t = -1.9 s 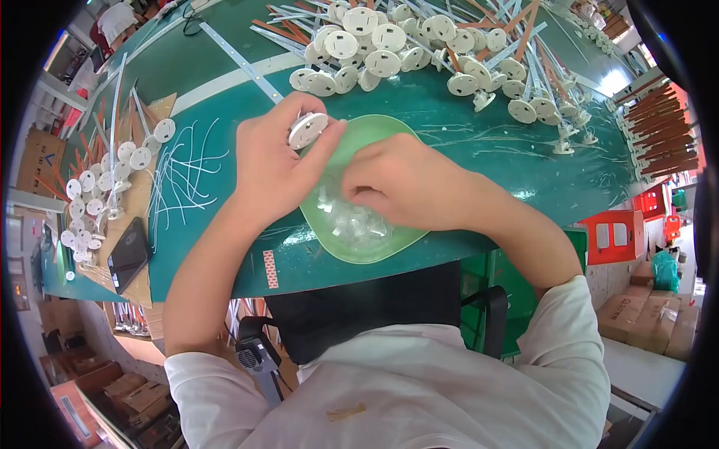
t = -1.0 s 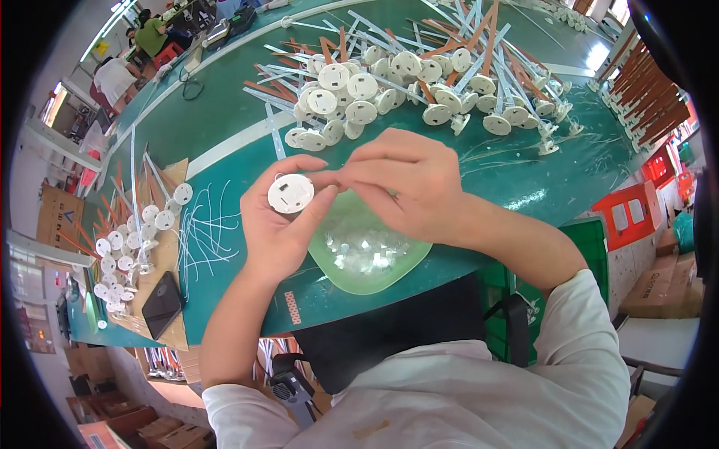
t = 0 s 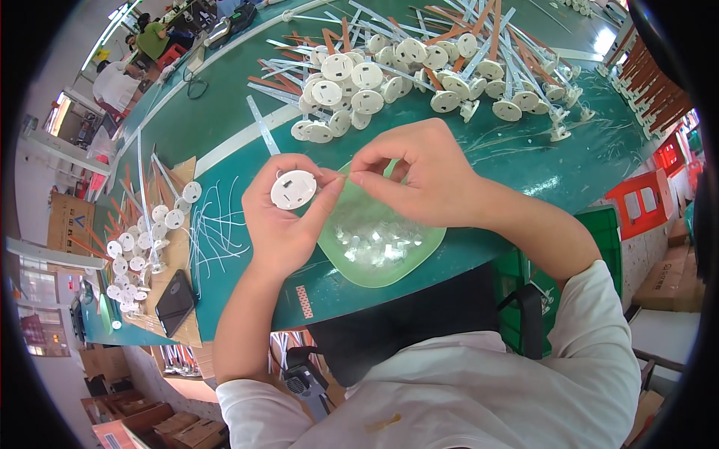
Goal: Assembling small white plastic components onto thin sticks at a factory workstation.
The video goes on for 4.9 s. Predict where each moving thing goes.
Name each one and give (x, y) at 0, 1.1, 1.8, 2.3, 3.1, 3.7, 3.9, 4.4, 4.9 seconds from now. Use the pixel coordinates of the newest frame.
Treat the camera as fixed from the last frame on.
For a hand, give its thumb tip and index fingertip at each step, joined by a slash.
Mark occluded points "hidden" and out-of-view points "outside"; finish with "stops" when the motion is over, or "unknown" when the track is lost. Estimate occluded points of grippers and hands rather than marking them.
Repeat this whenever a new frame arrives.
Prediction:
white disc with LED stick: (293, 189) (324, 188) (323, 183) (112, 207) hidden hidden hidden hidden hidden
white disc with LED stick: (336, 66) (336, 66) (336, 66) (336, 66) (336, 66) (336, 66) (336, 66) (342, 53) (343, 195)
left hand: (340, 186)/(319, 172) (329, 215)/(328, 143) (353, 206)/(343, 134) (138, 218)/(134, 210) (145, 210)/(126, 197) (311, 138)/(294, 114) (331, 151)/(316, 118) (314, 146)/(292, 116) (358, 196)/(358, 127)
right hand: (365, 177)/(359, 172) (371, 190)/(363, 183) (369, 200)/(359, 192) (362, 191)/(352, 178) (357, 210)/(346, 200) (368, 167)/(361, 162) (374, 125)/(367, 117) (372, 74)/(352, 59) (355, 201)/(353, 182)

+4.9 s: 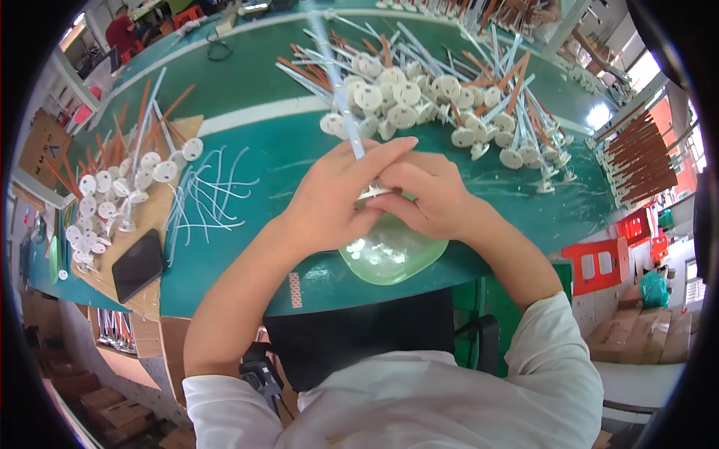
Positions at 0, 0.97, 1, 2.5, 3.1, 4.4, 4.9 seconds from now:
white disc with LED stick: (371, 191) (339, 162) (337, 160) (331, 165) (317, 151) (371, 154) (247, 93)
left hand: (376, 197)/(405, 135) (361, 163)/(370, 148) (357, 159)/(365, 147) (371, 170)/(367, 161) (364, 156)/(358, 148) (371, 168)/(382, 124) (276, 98)/(279, 91)
right hand: (375, 200)/(382, 181) (388, 181)/(385, 170) (392, 183)/(388, 172) (390, 172)/(392, 143) (383, 176)/(387, 164) (388, 178)/(392, 167) (389, 160)/(393, 141)

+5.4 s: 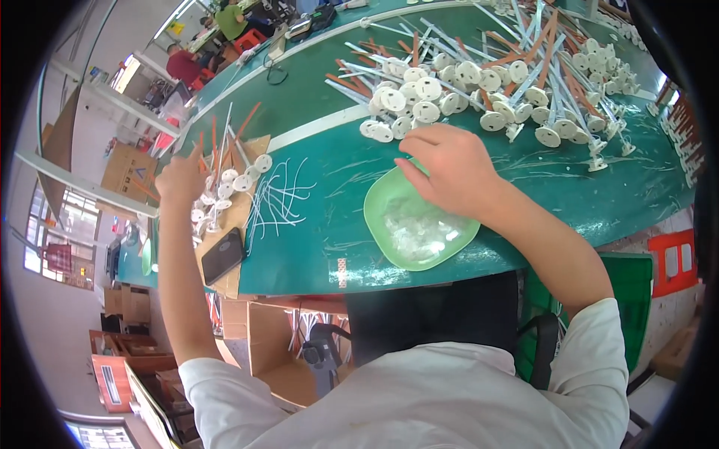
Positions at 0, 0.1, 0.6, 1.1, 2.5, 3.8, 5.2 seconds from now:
white disc with LED stick: (381, 95) (381, 95) (379, 101) (384, 149) (379, 163) (371, 168) (363, 148)
left hand: (211, 165)/(204, 143) (251, 133)/(243, 115) (382, 117)/(394, 92) (393, 157)/(395, 135) (392, 157)/(391, 135) (402, 178)/(395, 152) (379, 158)/(380, 121)
right hand: (411, 165)/(412, 153) (411, 167)/(412, 156) (409, 172)/(414, 164) (400, 157)/(397, 136) (403, 155)/(399, 145) (411, 181)/(407, 152) (400, 158)/(395, 146)

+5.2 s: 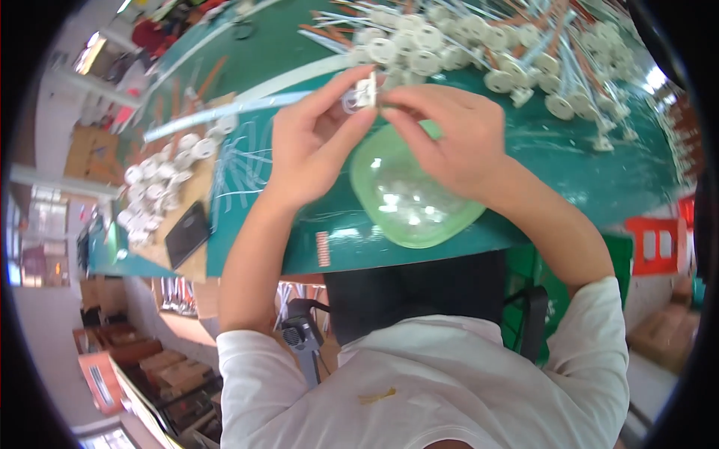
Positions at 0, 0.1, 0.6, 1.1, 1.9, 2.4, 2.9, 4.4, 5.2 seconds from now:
white disc with LED stick: (363, 93) (296, 69) hidden hidden hidden hidden hidden hidden hidden
white disc with LED stick: (362, 55) (362, 55) (362, 55) (360, 54) (395, 126) (380, 136) (364, 118) (356, 121) (347, 117)
left hand: (370, 112)/(373, 68) (300, 76)/(310, 56) (166, 124)/(143, 106) (372, 65)/(381, 44) (390, 151)/(405, 93) (395, 148)/(407, 97) (384, 132)/(389, 91) (379, 128)/(378, 106) (380, 127)/(375, 101)
right hand: (397, 112)/(394, 97) (406, 108)/(401, 88) (405, 119)/(405, 109) (398, 141)/(402, 136) (405, 131)/(401, 114) (403, 137)/(397, 125) (393, 138)/(388, 109) (406, 169)/(402, 163) (405, 124)/(404, 113)

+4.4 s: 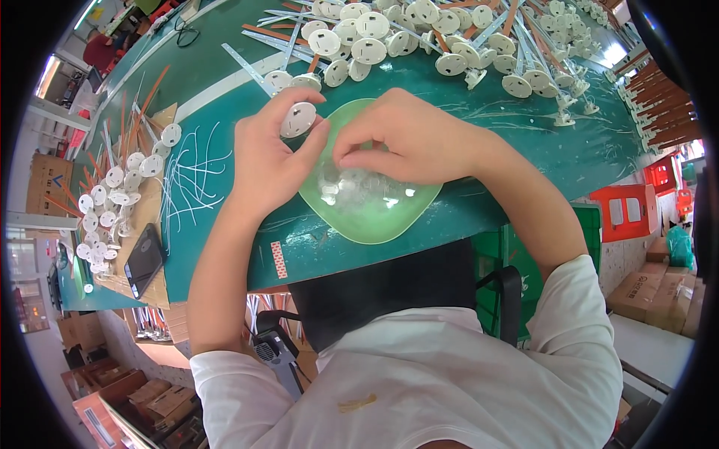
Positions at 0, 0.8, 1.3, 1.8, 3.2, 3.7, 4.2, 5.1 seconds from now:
white disc with LED stick: (297, 119) (285, 116) (270, 116) (258, 111) (208, 62) hidden hidden hidden
white disc with LED stick: (277, 82) (277, 82) (277, 82) (277, 82) (277, 82) (277, 82) (287, 80) (332, 96)
left hand: (324, 124)/(322, 101) (325, 123)/(318, 96) (326, 121)/(308, 93) (317, 113)/(293, 86) (230, 65)/(244, 44) (120, 137)/(106, 126) (294, 92)/(291, 78) (337, 110)/(337, 87)
right hand: (356, 165)/(351, 160) (351, 117)/(349, 105) (345, 128)/(346, 115) (343, 123)/(341, 117) (347, 118)/(345, 95) (342, 117)/(343, 100) (346, 125)/(347, 114) (348, 111)/(340, 83)

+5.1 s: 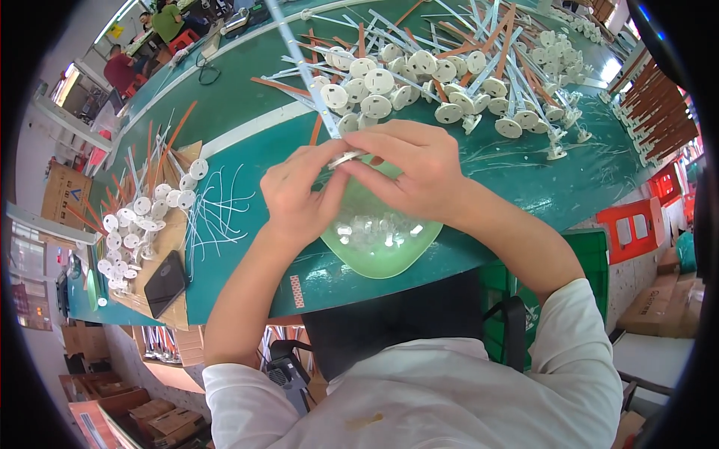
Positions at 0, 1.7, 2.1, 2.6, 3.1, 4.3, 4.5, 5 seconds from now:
white disc with LED stick: (344, 158) (314, 146) (322, 151) (320, 156) (309, 161) (309, 158) (314, 158) (309, 163)
left hand: (349, 161)/(349, 142) (333, 140)/(331, 125) (344, 151)/(341, 134) (352, 161)/(349, 137) (343, 160)/(338, 136) (344, 160)/(335, 138) (347, 160)/(339, 139) (343, 159)/(331, 139)
right hand: (358, 163)/(351, 139) (365, 204)/(353, 198) (367, 192)/(361, 183) (367, 161)/(366, 153) (363, 170)/(362, 162) (357, 171)/(362, 158) (361, 165)/(362, 155) (364, 160)/(363, 154)

